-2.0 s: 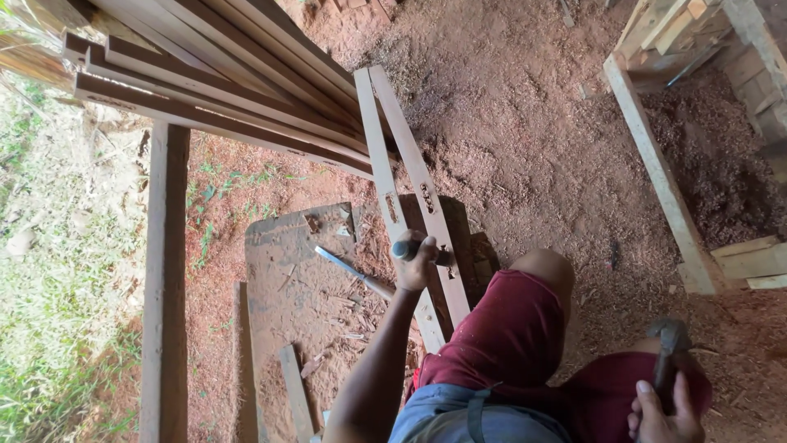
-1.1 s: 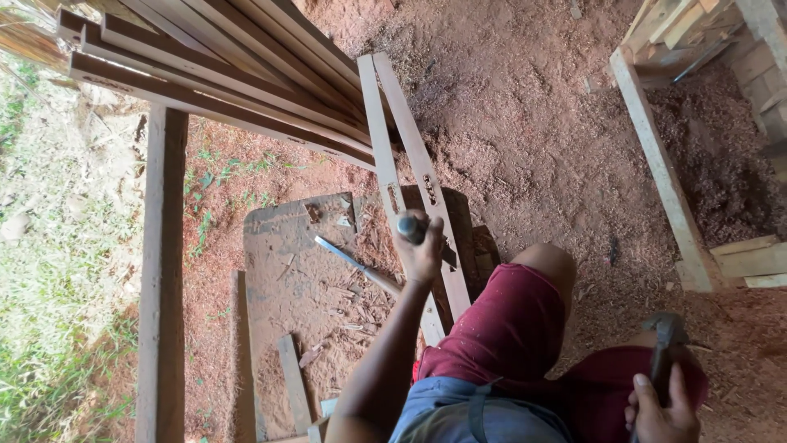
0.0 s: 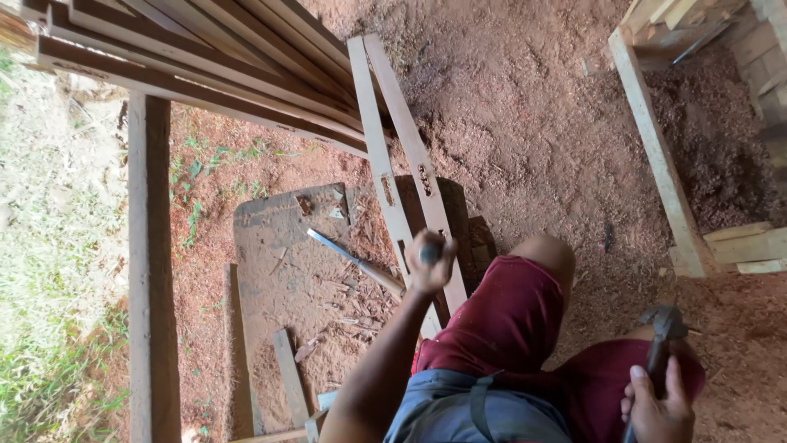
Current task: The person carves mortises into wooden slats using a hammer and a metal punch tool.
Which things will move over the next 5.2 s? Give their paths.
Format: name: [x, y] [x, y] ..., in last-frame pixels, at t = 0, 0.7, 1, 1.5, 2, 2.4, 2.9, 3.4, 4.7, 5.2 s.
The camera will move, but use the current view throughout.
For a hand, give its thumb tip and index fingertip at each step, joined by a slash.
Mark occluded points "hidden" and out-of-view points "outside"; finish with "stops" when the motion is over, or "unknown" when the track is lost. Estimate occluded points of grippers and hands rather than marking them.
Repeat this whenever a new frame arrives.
metal punch chisel with dark ringed handle: [433, 253] [419, 233] [423, 234] [419, 245] [423, 244] [423, 241] [423, 223] [427, 217] [433, 234] [395, 259]
claw hammer: [658, 353] [660, 351] [658, 353] [657, 354] [657, 355] [659, 354] [658, 353] [655, 348] [540, 233] [494, 284]
left hand: [450, 243]/[442, 245] [442, 218]/[433, 226] [446, 220]/[436, 229] [444, 232]/[432, 240] [446, 232]/[435, 239] [445, 228]/[435, 236] [443, 212]/[434, 220] [447, 207]/[438, 215] [455, 228]/[442, 234] [405, 249]/[405, 251]
right hand: [634, 369]/[672, 360] [635, 372]/[675, 361] [632, 371]/[673, 358] [633, 373]/[671, 361] [634, 375]/[673, 362] [634, 375]/[672, 361] [633, 373]/[671, 358] [632, 369]/[672, 358] [525, 292]/[547, 252] [495, 319]/[503, 278]

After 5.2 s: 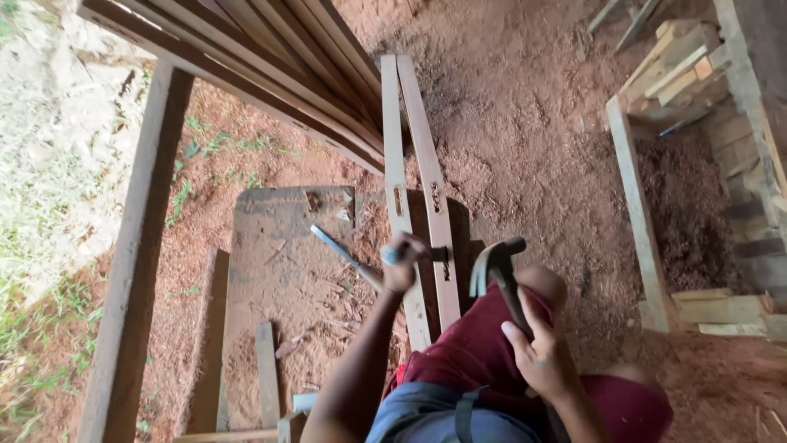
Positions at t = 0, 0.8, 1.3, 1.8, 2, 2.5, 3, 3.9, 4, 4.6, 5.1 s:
metal punch chisel with dark ringed handle: [411, 255] [440, 220] [443, 232] [451, 236] [453, 237] [416, 254] [435, 225] [438, 225] [438, 225] [441, 229] [445, 233]
claw hammer: [509, 289] [516, 290] [536, 260] [481, 248] [607, 253] [514, 285] [520, 295] [520, 296] [520, 296] [518, 293] [551, 235]
left hand: [422, 246]/[421, 248] [460, 205]/[454, 216] [466, 227]/[453, 236] [468, 241]/[466, 230] [474, 235]/[461, 240] [430, 249]/[428, 246] [455, 205]/[446, 218] [458, 206]/[450, 220] [458, 206]/[450, 219] [462, 219]/[454, 228] [470, 230]/[458, 238]
right hand: [505, 323]/[519, 285] [507, 314]/[526, 282] [532, 300]/[551, 263] [491, 301]/[499, 254] [528, 292]/[549, 256] [507, 319]/[521, 283] [512, 320]/[529, 287] [513, 322]/[530, 289] [513, 322]/[529, 289] [513, 318]/[530, 286] [531, 277]/[565, 227]

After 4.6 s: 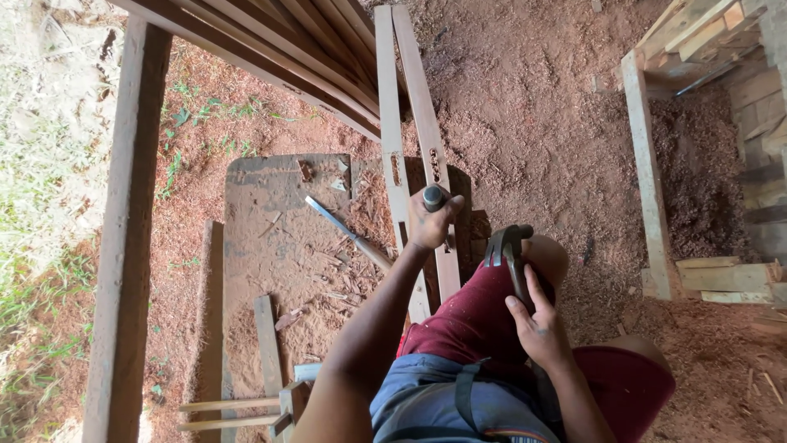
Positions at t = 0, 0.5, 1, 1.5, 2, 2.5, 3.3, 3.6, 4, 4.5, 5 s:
metal punch chisel with dark ringed handle: [438, 209] [442, 213] [447, 215] [413, 240] [434, 218] [446, 210] [421, 230] [429, 223] [448, 223] [437, 234] [429, 217]
claw hammer: [516, 273] [553, 214] [558, 210] [525, 273] [516, 277] [517, 275] [529, 293] [559, 292] [573, 280] [477, 257] [545, 315]
left hand: [460, 199]/[451, 207] [468, 210]/[456, 218] [463, 215]/[459, 216] [427, 235]/[423, 233] [457, 212]/[447, 220] [470, 206]/[457, 214] [447, 230]/[438, 234] [451, 217]/[440, 222] [469, 223]/[456, 225] [458, 247]/[451, 238] [448, 205]/[437, 215]
right hand: [511, 299]/[528, 266] [531, 258]/[568, 206] [528, 264]/[556, 209] [519, 307]/[534, 270] [509, 305]/[528, 272] [507, 304]/[527, 270] [529, 332]/[542, 298] [549, 331]/[573, 296] [564, 320]/[602, 282] [485, 296]/[496, 256] [536, 345]/[558, 315]

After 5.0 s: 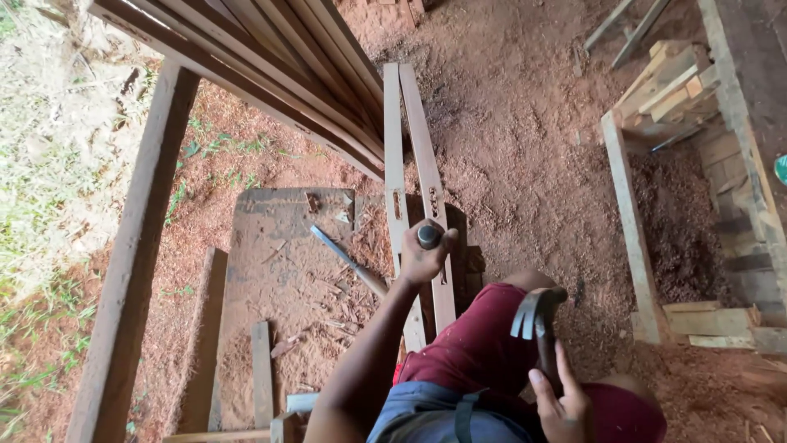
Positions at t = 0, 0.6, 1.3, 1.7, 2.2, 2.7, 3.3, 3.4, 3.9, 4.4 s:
metal punch chisel with dark ringed handle: [433, 242] [447, 243] [439, 290] [424, 194] [460, 231] [475, 241] [472, 245] [472, 241] [480, 258] [470, 243]
claw hammer: [545, 341] [556, 322] [508, 293] [514, 304] [522, 305] [525, 305] stops
left hand: [451, 231]/[441, 240] [469, 233]/[457, 242] [459, 292]/[454, 286] [448, 185]/[416, 153] [471, 239]/[474, 224] [495, 249]/[486, 246] [492, 253]/[481, 251] [489, 250]/[483, 246] [496, 269]/[487, 265] [486, 252]/[477, 250]
right hand: [536, 371]/[558, 341] [550, 361]/[569, 327] [504, 327]/[519, 291] [507, 332]/[524, 302] [514, 332]/[534, 302] stops

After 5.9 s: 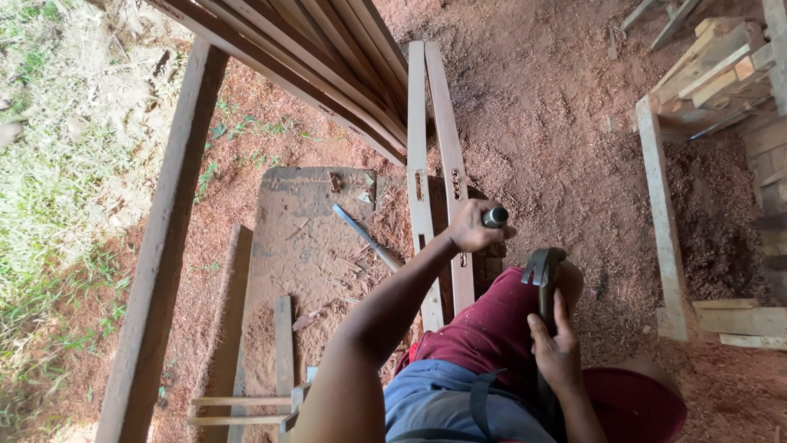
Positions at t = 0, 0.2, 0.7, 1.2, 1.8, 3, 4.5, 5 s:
metal punch chisel with dark ringed handle: [488, 223] [490, 225] [484, 213] [483, 220] hidden [487, 204] [486, 218] [479, 224]
claw hammer: [546, 293] [546, 292] [546, 293] [552, 287] [496, 241] [599, 315] [574, 241] [539, 237]
left hand: [507, 234]/[500, 232] [509, 238]/[502, 234] [501, 226]/[497, 216] [501, 232]/[493, 227] [489, 235]/[488, 220] [513, 210]/[499, 213] [503, 223]/[495, 224] [502, 240]/[502, 227]
right hand: [530, 319]/[556, 290] [531, 318]/[556, 290] [531, 317]/[556, 289] [537, 313]/[562, 281] [502, 286]/[513, 247] [576, 338]/[612, 310] [560, 274]/[592, 234] [530, 268]/[556, 231]

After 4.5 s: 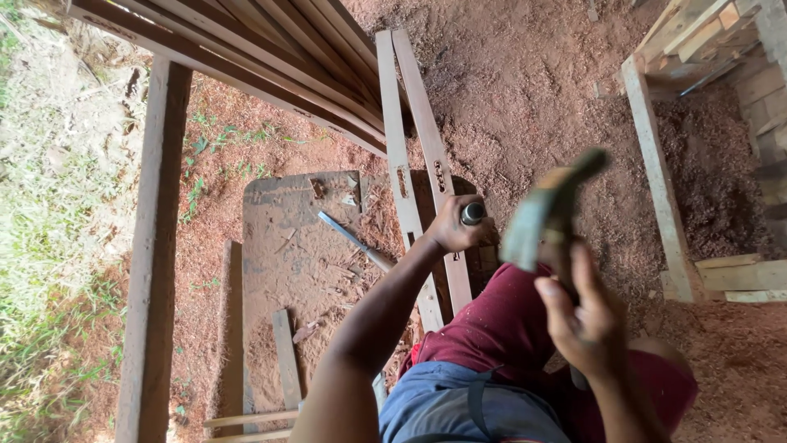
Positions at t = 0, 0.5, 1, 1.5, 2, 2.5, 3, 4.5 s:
metal punch chisel with dark ringed handle: [470, 218] [463, 226] [492, 226] [490, 243] [482, 234] [496, 251] [474, 219] [477, 208]
claw hammer: [556, 244] [519, 246] [548, 287] [564, 298] [560, 299] [558, 298] [561, 292] [560, 244]
left hand: [488, 222]/[480, 223] [488, 240]/[487, 225] [513, 233]/[503, 232] [510, 255]/[499, 249] [500, 246]/[491, 245] [508, 266]/[504, 259] [490, 232]/[486, 230] [495, 220]/[484, 218]
right hand: [546, 279]/[573, 235] [514, 277]/[534, 239] [539, 323]/[564, 293] [551, 331]/[576, 298] [547, 333]/[572, 299] [545, 333]/[569, 300] [549, 329]/[572, 294] [549, 283]/[574, 241]

